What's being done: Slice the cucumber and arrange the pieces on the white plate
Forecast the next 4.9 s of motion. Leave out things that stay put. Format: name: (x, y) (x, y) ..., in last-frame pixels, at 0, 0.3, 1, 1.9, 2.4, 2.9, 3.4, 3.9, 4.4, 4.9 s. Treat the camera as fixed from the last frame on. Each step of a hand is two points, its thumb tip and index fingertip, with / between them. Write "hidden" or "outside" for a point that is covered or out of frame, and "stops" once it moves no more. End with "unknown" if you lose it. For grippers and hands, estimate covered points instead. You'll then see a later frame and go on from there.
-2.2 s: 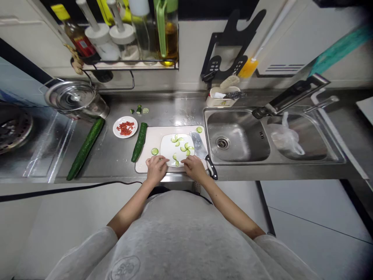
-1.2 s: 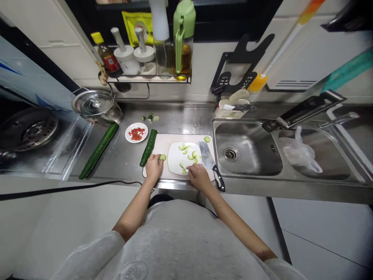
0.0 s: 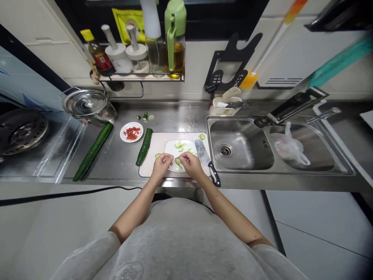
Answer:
left hand: (175, 156)/(172, 157) (177, 154)/(175, 152) (179, 155)/(175, 148) (174, 165)/(175, 162) (174, 165)/(176, 164) (175, 165)/(175, 164) (179, 172)/(178, 170) stops
right hand: (181, 157)/(180, 159) (180, 156)/(177, 158) (179, 157)/(180, 159) (182, 162)/(181, 164) (182, 162)/(182, 164) (182, 162)/(182, 162) (185, 171)/(184, 171) stops

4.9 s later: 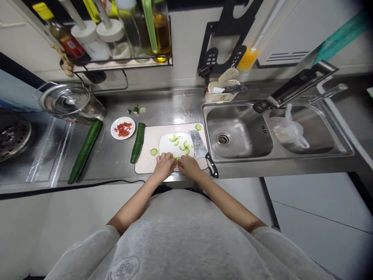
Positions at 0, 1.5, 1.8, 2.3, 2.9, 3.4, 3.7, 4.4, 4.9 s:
left hand: (175, 164)/(175, 165) (176, 162)/(174, 163) (176, 161)/(174, 163) (176, 163)/(175, 163) (176, 164)/(175, 165) (175, 168)/(174, 165) (174, 169)/(176, 166) (158, 154)/(157, 149) (153, 152)/(153, 147)
right hand: (180, 164)/(179, 166) (180, 163)/(180, 166) (180, 163)/(179, 164) (179, 161)/(180, 164) (179, 162)/(180, 164) (182, 165)/(178, 165) (182, 167)/(177, 167) (184, 160)/(180, 160) (194, 151)/(190, 150)

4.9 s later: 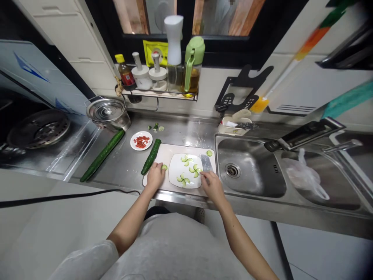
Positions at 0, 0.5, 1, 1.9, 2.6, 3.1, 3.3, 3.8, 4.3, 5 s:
thin cucumber slice: (164, 167) (165, 169) (164, 168) (176, 166) stops
left hand: (163, 168)/(163, 164) (163, 170)/(164, 168) (162, 170)/(163, 168) (176, 168)/(174, 161) (176, 166)/(173, 161) (176, 166)/(173, 159) (175, 166)/(174, 160) (172, 166)/(174, 160) (173, 165)/(175, 162) (167, 161)/(169, 159)
right hand: (203, 176)/(199, 173) (202, 179)/(198, 177) (192, 179)/(190, 177) (179, 167)/(177, 169) (178, 168)/(176, 169) (178, 168)/(178, 170) (178, 168)/(177, 171) (178, 166)/(177, 169) (178, 167)/(177, 168) (184, 165)/(182, 164)

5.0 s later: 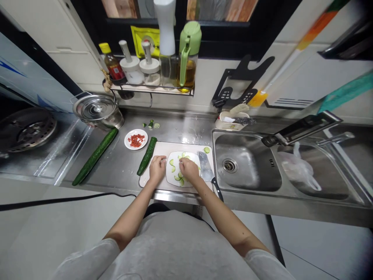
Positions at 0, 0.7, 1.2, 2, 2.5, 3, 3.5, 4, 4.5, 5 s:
thin cucumber slice: hidden (161, 166) (161, 166) (179, 167) (178, 167) (178, 174) (176, 169) (176, 168) (173, 168) (172, 167)
left hand: (164, 160)/(166, 157) (159, 167)/(160, 163) (161, 168)/(160, 166) (179, 168)/(176, 163) (178, 165)/(178, 170) (178, 171)/(175, 171) (178, 170)/(173, 165) (177, 168)/(173, 163) (170, 168)/(168, 168) (168, 166)/(167, 167)
right hand: (181, 163)/(179, 161) (176, 166)/(172, 162) (203, 171)/(199, 167) (180, 165)/(181, 167) (181, 168)/(180, 167) (179, 173)/(179, 176) (179, 170)/(178, 173) (178, 170)/(178, 174) (176, 166)/(178, 169) (174, 163)/(177, 165)

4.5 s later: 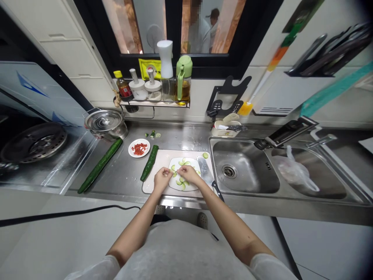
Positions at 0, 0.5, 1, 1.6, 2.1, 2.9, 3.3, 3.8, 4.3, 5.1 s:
small red chili piece: hidden hidden hidden hidden hidden hidden (137, 151) (143, 147) (172, 155) (178, 159)
left hand: (172, 172)/(170, 173) (169, 171)/(168, 173) (170, 171)/(167, 169) (174, 169)/(172, 170) (164, 163)/(163, 165) (135, 151)/(137, 151) (139, 151)/(138, 152) (146, 145)/(145, 149) (172, 153)/(171, 156) (177, 159)/(177, 159)
right hand: (177, 171)/(179, 174) (176, 169)/(178, 170) (177, 168)/(179, 169) (179, 166)/(180, 168) (195, 170)/(196, 173) (198, 174)/(200, 175) (198, 174)/(199, 175) (196, 171)/(197, 172) (180, 154)/(177, 153) (187, 161)/(187, 163)

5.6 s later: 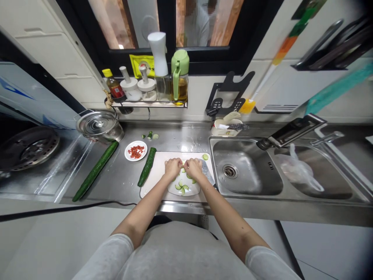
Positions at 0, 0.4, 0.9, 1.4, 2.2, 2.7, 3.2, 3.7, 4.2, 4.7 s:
small red chili piece: hidden hidden hidden hidden (132, 152) (140, 149) (156, 156) (180, 167) (185, 167) (194, 175)
left hand: (181, 165)/(182, 164) (181, 165)/(181, 165) (179, 161)/(179, 162) (145, 162)/(145, 162) (133, 151)/(133, 153) (143, 146)/(143, 148) (157, 154)/(156, 156) (181, 166)/(179, 169) (187, 170)/(184, 173) (187, 174)/(186, 172)
right hand: (185, 164)/(186, 167) (186, 165)/(187, 166) (190, 161)/(190, 162) (206, 168)/(206, 170) (207, 170)/(207, 172) (203, 169)/(203, 170) (197, 170)/(196, 171) (185, 166)/(182, 166) (187, 170)/(187, 173) (196, 175)/(196, 177)

